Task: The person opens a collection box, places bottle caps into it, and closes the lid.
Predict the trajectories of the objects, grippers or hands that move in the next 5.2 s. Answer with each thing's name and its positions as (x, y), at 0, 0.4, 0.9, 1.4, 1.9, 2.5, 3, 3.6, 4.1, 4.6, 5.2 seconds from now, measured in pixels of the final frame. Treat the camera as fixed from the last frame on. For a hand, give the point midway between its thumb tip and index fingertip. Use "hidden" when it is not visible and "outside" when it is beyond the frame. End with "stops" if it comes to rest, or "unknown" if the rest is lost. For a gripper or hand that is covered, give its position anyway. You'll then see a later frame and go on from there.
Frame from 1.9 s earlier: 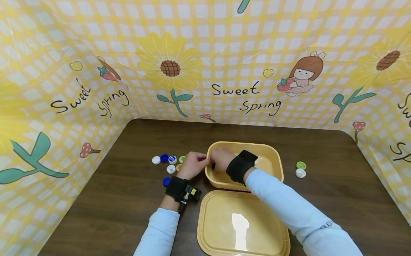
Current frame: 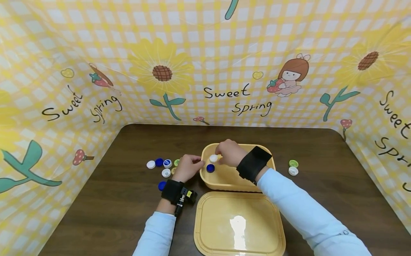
white bottle cap: (293, 171) (293, 171) (293, 171) (293, 171) (293, 171) (293, 171) (292, 170) (291, 171) (291, 170) (292, 169) (293, 162)
right hand: (210, 159) (224, 151) (242, 147) (263, 147) (275, 154) (282, 164) (282, 167) (281, 168) (281, 169) (282, 167) (282, 159)

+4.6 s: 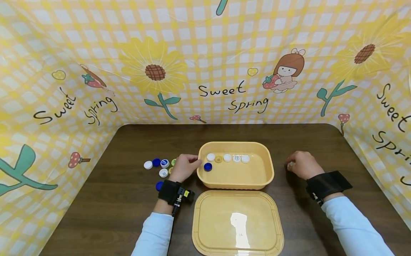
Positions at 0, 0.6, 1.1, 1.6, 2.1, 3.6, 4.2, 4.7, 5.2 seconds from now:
white bottle cap: (290, 166) (290, 159) (280, 148) (256, 144) (238, 147) hidden hidden hidden hidden
right hand: (279, 165) (279, 157) (269, 147) (244, 145) (227, 149) (208, 166) stops

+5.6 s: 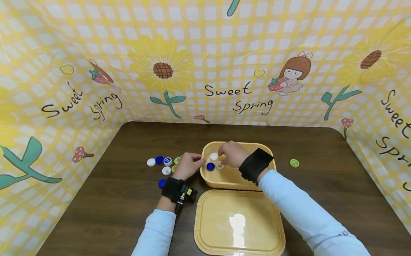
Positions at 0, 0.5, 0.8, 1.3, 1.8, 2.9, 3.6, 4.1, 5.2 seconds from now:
green bottle cap: (295, 163) (295, 163) (295, 163) (295, 163) (295, 163) (295, 162) (294, 163) (294, 162) (289, 150)
right hand: (213, 160) (222, 151) (233, 147) (253, 142) (274, 145) (284, 159) (283, 161) (283, 162) (278, 150)

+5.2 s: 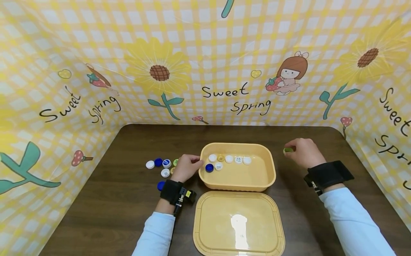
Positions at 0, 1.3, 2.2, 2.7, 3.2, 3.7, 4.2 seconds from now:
green bottle cap: (288, 150) (236, 151) (226, 163) (225, 165) stops
right hand: (277, 150) (226, 154) (219, 165) (220, 168) (219, 168) (218, 168) (218, 164)

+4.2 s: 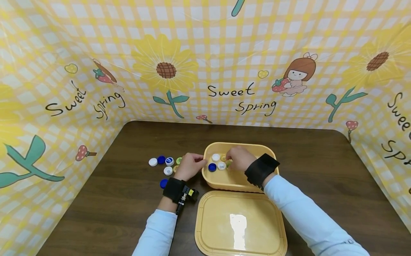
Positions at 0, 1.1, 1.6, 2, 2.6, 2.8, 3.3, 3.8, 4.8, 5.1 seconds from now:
left hand: (201, 159) (201, 159) (201, 160) (201, 159) (201, 159) (201, 159) (201, 159) (189, 153) (146, 159) (148, 160)
right hand: (221, 164) (250, 155) (265, 159) (267, 162) stops

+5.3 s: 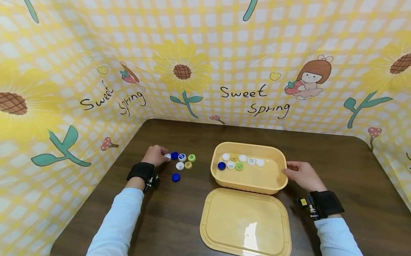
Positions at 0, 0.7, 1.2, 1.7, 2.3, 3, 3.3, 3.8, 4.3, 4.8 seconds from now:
white bottle cap: (168, 156) (166, 156) (167, 152) (184, 142) (205, 141) (230, 143) (241, 145) (256, 150) (266, 157) (271, 162)
left hand: (163, 155) (162, 155) (162, 150) (180, 140) (201, 141) (225, 142) (237, 144) (251, 148) (260, 155) (265, 161)

